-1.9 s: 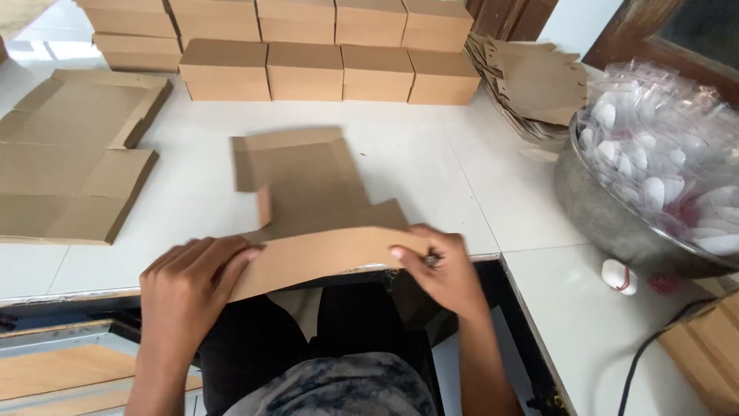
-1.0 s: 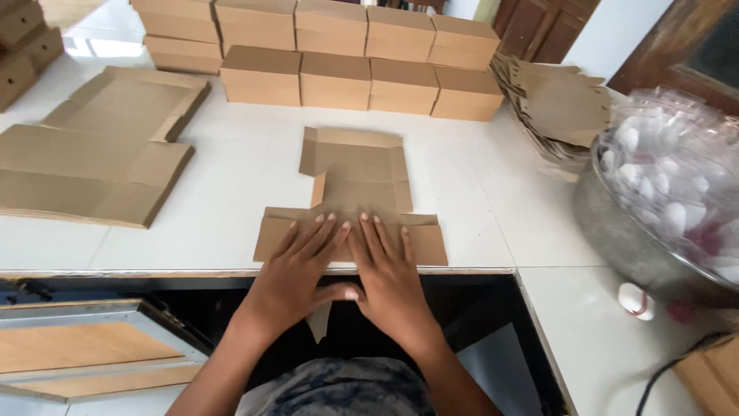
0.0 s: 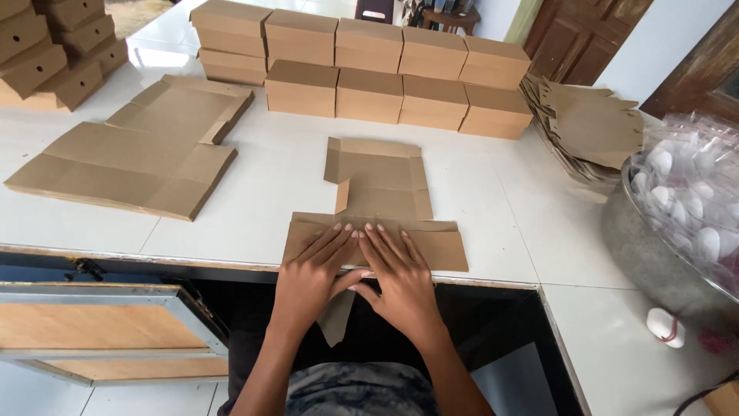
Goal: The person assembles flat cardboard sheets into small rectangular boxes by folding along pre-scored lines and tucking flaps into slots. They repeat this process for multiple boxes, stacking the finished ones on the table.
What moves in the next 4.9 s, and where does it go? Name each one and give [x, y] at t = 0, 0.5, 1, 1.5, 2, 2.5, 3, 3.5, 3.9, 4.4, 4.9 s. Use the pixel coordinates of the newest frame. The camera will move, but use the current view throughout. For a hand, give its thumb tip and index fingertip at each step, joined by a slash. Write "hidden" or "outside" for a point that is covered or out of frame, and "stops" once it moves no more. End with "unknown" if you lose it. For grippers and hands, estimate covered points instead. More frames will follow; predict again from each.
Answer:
left hand: [369, 271]/[358, 237] [362, 269]/[357, 244] [350, 275]/[357, 251] [357, 258]/[359, 262] [304, 248]/[304, 244] [305, 220]/[304, 176] [321, 217]/[301, 169] [328, 238]/[316, 173] [329, 230]/[297, 157] [330, 236]/[301, 157] [329, 229]/[316, 182]
right hand: [352, 286]/[359, 234] [351, 280]/[355, 241] [374, 280]/[358, 252] [385, 261]/[376, 259] [452, 257]/[448, 246] [453, 220]/[473, 192] [428, 220]/[439, 185] [380, 219]/[389, 197] [380, 205]/[381, 189] [381, 224]/[391, 213] [365, 226]/[371, 193]

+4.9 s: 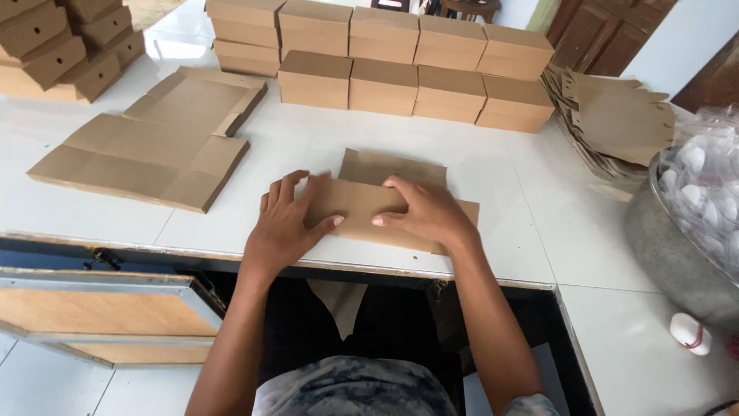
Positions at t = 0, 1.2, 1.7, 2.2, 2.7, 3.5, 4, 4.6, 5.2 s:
flat brown cardboard box blank: [387, 203] [395, 220] [394, 217] [392, 223] [383, 209] stops
left hand: [339, 225]/[327, 177] [313, 238]/[368, 218] [309, 234]/[373, 211] [328, 220]/[345, 226] [314, 210]/[342, 225] [332, 233]/[320, 176] [340, 231]/[337, 189] [347, 239]/[346, 207] [347, 240]/[344, 208]
right hand: [375, 222]/[383, 189] [408, 272]/[369, 246] [405, 273]/[372, 251] [408, 276]/[371, 252] [394, 246]/[393, 250] [375, 222]/[376, 195] [361, 232]/[372, 203] [358, 242]/[356, 213] [360, 245]/[356, 213]

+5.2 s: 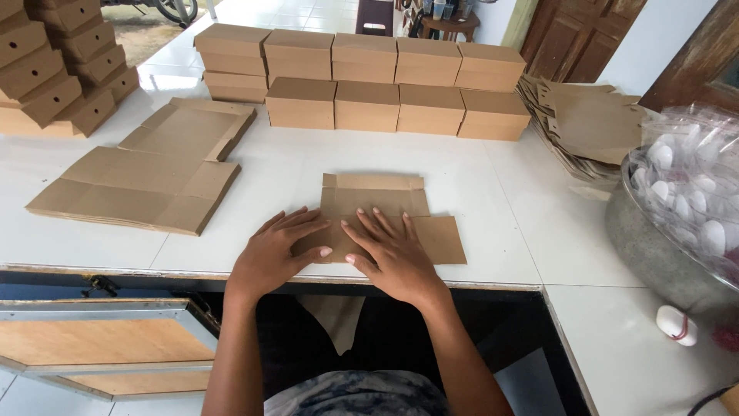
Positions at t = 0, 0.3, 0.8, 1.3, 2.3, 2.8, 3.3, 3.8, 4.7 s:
flat brown cardboard box blank: [372, 223] [373, 222] [373, 223] [372, 223] [373, 223] [360, 217] [356, 211] [346, 215] [356, 220]
left hand: [334, 251]/[332, 221] [334, 252]/[332, 221] [333, 253]/[331, 223] [333, 253]/[332, 222] [341, 245]/[340, 230] [375, 243]/[368, 198] [343, 179]/[354, 158] [320, 158]/[318, 155] [313, 151]/[313, 149]

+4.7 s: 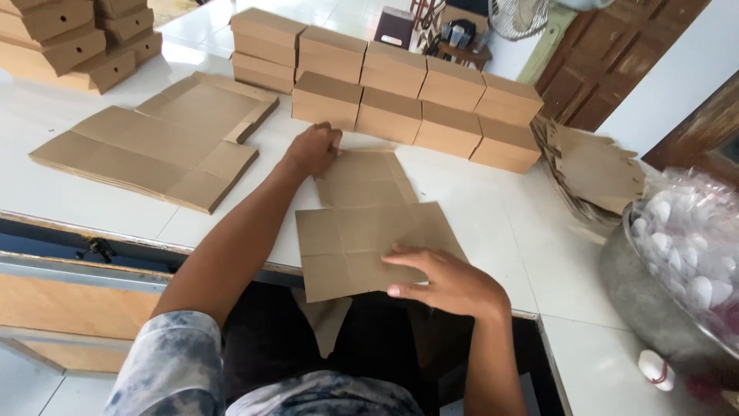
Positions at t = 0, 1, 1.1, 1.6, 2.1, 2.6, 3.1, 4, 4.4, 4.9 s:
flat brown cardboard box blank: [372, 222] [371, 224] [370, 226] [368, 224] [376, 209] [371, 184] [368, 190] stops
left hand: [334, 149]/[334, 146] [338, 157]/[336, 152] [337, 157]/[336, 151] [336, 153]/[338, 149] [355, 126]/[352, 121] [350, 131]/[347, 127] [342, 164]/[352, 157] [363, 172]/[361, 153] [369, 170]/[365, 152] [368, 168]/[364, 152]
right hand: [391, 290]/[382, 257] [365, 156]/[374, 148] [368, 157]/[377, 149] [385, 157]/[397, 150] [421, 128]/[421, 125] [416, 140]/[416, 140] [397, 159]/[395, 165] [372, 162]/[377, 151] stops

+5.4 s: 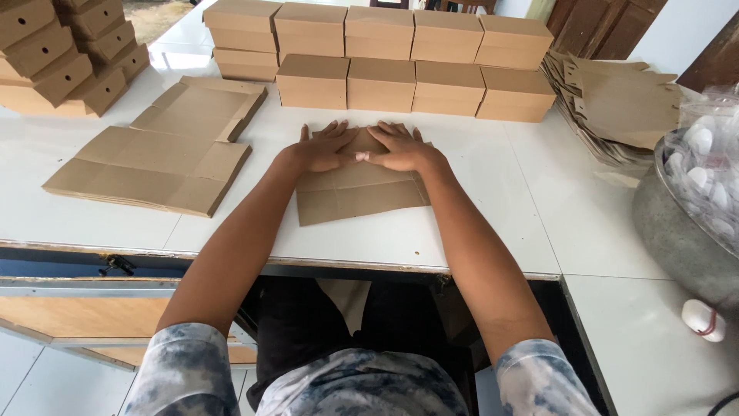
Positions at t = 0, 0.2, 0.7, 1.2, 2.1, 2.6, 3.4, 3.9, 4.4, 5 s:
flat brown cardboard box blank: [366, 173] [365, 174] [365, 175] [366, 167] [367, 187] [365, 186] [360, 190] stops
left hand: [364, 153]/[355, 132] [365, 158]/[357, 131] [362, 153]/[357, 131] [331, 119]/[339, 92] [310, 128]/[308, 93] [305, 129]/[303, 110] [316, 130]/[322, 111] [337, 129]/[325, 116] [339, 128]/[325, 117] [330, 130]/[317, 122]
right hand: [359, 154]/[368, 128] [359, 156]/[368, 128] [356, 159]/[370, 128] [397, 113]/[395, 82] [385, 140]/[393, 95] [372, 148]/[375, 129] [357, 160]/[359, 142] [359, 166]/[358, 144] [362, 157]/[360, 141] [363, 157]/[359, 141]

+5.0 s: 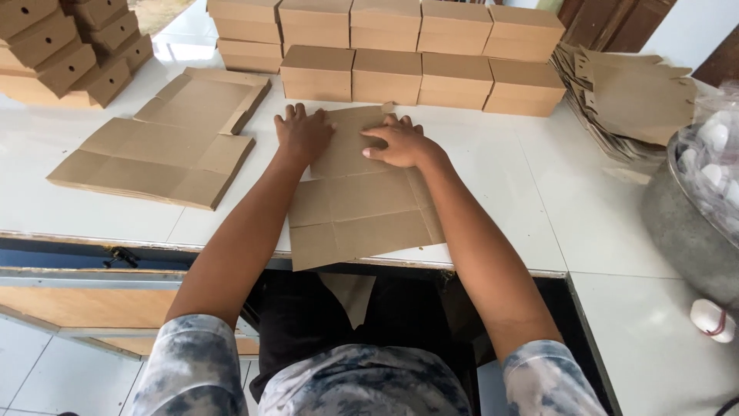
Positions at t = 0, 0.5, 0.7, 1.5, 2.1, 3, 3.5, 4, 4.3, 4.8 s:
left hand: [333, 123]/[320, 114] [326, 132]/[322, 115] [340, 114]/[336, 102] [347, 116]/[337, 110] [339, 127]/[329, 112] [342, 147]/[334, 124] [342, 120]/[335, 107] [344, 158]/[320, 111] [349, 156]/[327, 118] [335, 141]/[330, 116]
right hand: [365, 151]/[362, 134] [366, 151]/[362, 134] [365, 150]/[361, 134] [364, 151]/[363, 134] [365, 150]/[363, 133] [366, 150]/[361, 132] [366, 149]/[363, 131] [365, 149]/[362, 131] [363, 147]/[362, 132] [292, 218]/[287, 190]

